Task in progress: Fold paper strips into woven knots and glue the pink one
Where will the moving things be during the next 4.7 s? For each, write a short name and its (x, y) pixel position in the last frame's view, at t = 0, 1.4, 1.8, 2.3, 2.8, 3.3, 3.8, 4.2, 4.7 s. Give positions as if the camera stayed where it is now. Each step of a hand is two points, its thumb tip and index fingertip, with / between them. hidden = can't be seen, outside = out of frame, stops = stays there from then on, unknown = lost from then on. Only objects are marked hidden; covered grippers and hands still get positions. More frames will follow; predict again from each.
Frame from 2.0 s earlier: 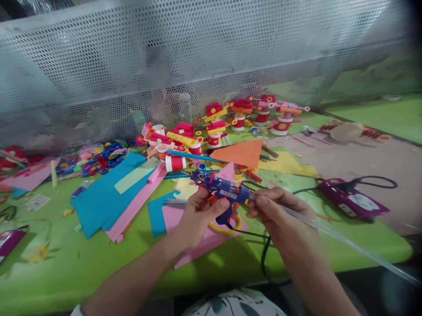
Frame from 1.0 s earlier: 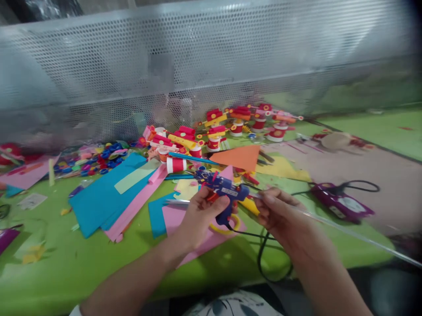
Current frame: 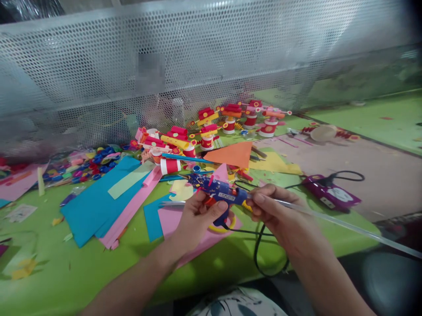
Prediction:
blue hot glue gun: (223, 193) (217, 191) (213, 188) (213, 185) (219, 190) (275, 155) (301, 153) (328, 149) (314, 150)
long clear glue stick: (336, 222) (256, 192) hidden hidden hidden hidden hidden hidden hidden
left hand: (227, 203)/(224, 198) (227, 203)/(229, 200) (219, 196)/(216, 193) (219, 195)/(214, 195) (223, 200)/(218, 196) (169, 173)/(173, 173) (187, 190)/(186, 192) (214, 190)/(208, 198) (167, 173)/(169, 172)
right hand: (253, 195)/(258, 199) (257, 187)/(256, 191) (291, 152)/(297, 166) (246, 134)/(242, 138) (216, 214)/(212, 203) (257, 179)/(256, 172) (278, 173)/(275, 163) (300, 168)/(303, 161) (294, 165)/(290, 159)

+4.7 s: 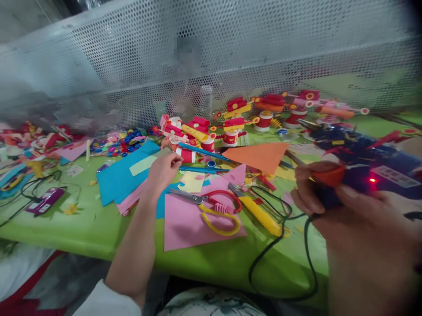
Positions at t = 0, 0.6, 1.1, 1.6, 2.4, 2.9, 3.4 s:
blue hot glue gun: (376, 169) (408, 170) (394, 168) (320, 177) (266, 182) (269, 184) (271, 185)
pink woven paper knot: (221, 208) (221, 208) (221, 207) (223, 182) (219, 168) (218, 170) (220, 171)
left hand: (179, 161)/(182, 161) (186, 161)/(188, 160) (230, 216)/(233, 203) (229, 189)/(223, 181) (214, 166)/(220, 162) (214, 165)/(219, 162) (215, 166)/(219, 167)
right hand: (334, 183)/(327, 174) (361, 178)/(343, 169) (374, 184)/(352, 170) (299, 190)/(281, 184) (257, 193)/(256, 200) (258, 195)/(256, 203) (259, 196)/(262, 206)

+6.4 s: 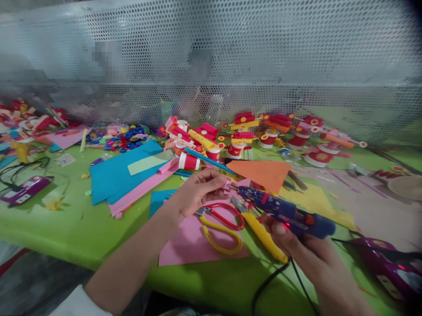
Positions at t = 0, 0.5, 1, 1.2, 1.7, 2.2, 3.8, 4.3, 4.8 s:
blue hot glue gun: (287, 213) (286, 212) (288, 211) (294, 201) (285, 196) (275, 194) (235, 179) (225, 177) (224, 182)
pink woven paper knot: (227, 185) (226, 184) (226, 184) (220, 180) (220, 196) hidden hidden hidden hidden
left hand: (227, 178)/(225, 182) (227, 177)/(225, 182) (227, 177)/(224, 182) (222, 174)/(220, 180) (223, 202)/(221, 204) (220, 202)/(218, 191) (244, 189)/(240, 188) (229, 182)/(231, 181) (226, 177)/(230, 187)
right hand: (273, 228)/(264, 226) (271, 225)/(262, 222) (270, 224)/(262, 222) (286, 217)/(271, 220) (284, 210)/(274, 217) (262, 218)/(259, 211) unknown

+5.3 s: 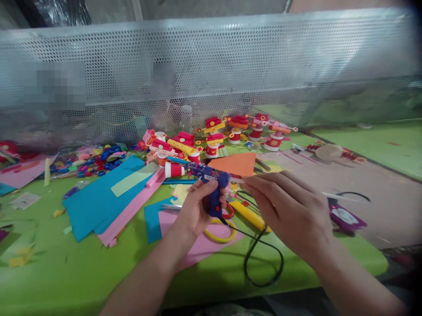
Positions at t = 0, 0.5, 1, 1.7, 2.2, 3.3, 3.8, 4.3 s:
blue hot glue gun: (211, 177) (221, 182) (225, 187) (228, 187) (227, 187) (224, 182) (228, 187) (249, 195)
long clear glue stick: (323, 194) (316, 195) (315, 199) (262, 197) (259, 195) (252, 187) (264, 196) (288, 200)
left hand: (218, 181)/(216, 184) (234, 193)/(225, 196) (241, 199)/(235, 195) (245, 201)/(237, 199) (247, 202)/(239, 199) (238, 188)/(232, 191) (238, 189)/(238, 188) (252, 199)/(250, 213)
right hand: (250, 186)/(242, 183) (258, 193)/(252, 178) (261, 196)/(256, 189) (265, 198)/(258, 195) (270, 198)/(257, 200) (251, 188)/(254, 182) unknown

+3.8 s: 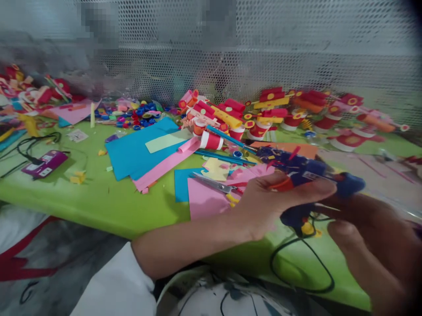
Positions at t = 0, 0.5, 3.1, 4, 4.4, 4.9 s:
blue hot glue gun: (310, 176) (342, 194) (366, 195) (336, 191) (321, 190) (320, 191)
long clear glue stick: (394, 205) outside outside outside outside outside
pink woven paper knot: hidden hidden (252, 166) (256, 167) (260, 170) (257, 172)
left hand: (340, 182)/(323, 182) (356, 202)/(330, 216) (259, 173)/(248, 166) (266, 177)/(259, 163) (268, 175)/(265, 165) (267, 180)/(261, 168)

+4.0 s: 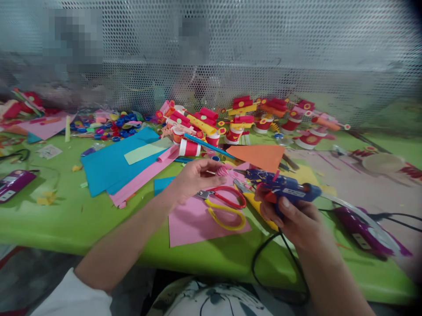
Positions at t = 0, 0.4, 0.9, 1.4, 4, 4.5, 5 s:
blue hot glue gun: (285, 189) (278, 188) (278, 189) (280, 191) hidden (279, 195) (294, 194)
long clear glue stick: (363, 217) (361, 215) (360, 215) (362, 217) hidden (373, 222) (379, 223)
pink woven paper knot: (222, 172) (225, 175) (224, 176) (225, 177) (224, 178) (231, 180) (231, 177)
right hand: (279, 197)/(267, 197) (271, 199)/(267, 208) (268, 199)/(262, 209) (268, 200)/(263, 213) unknown

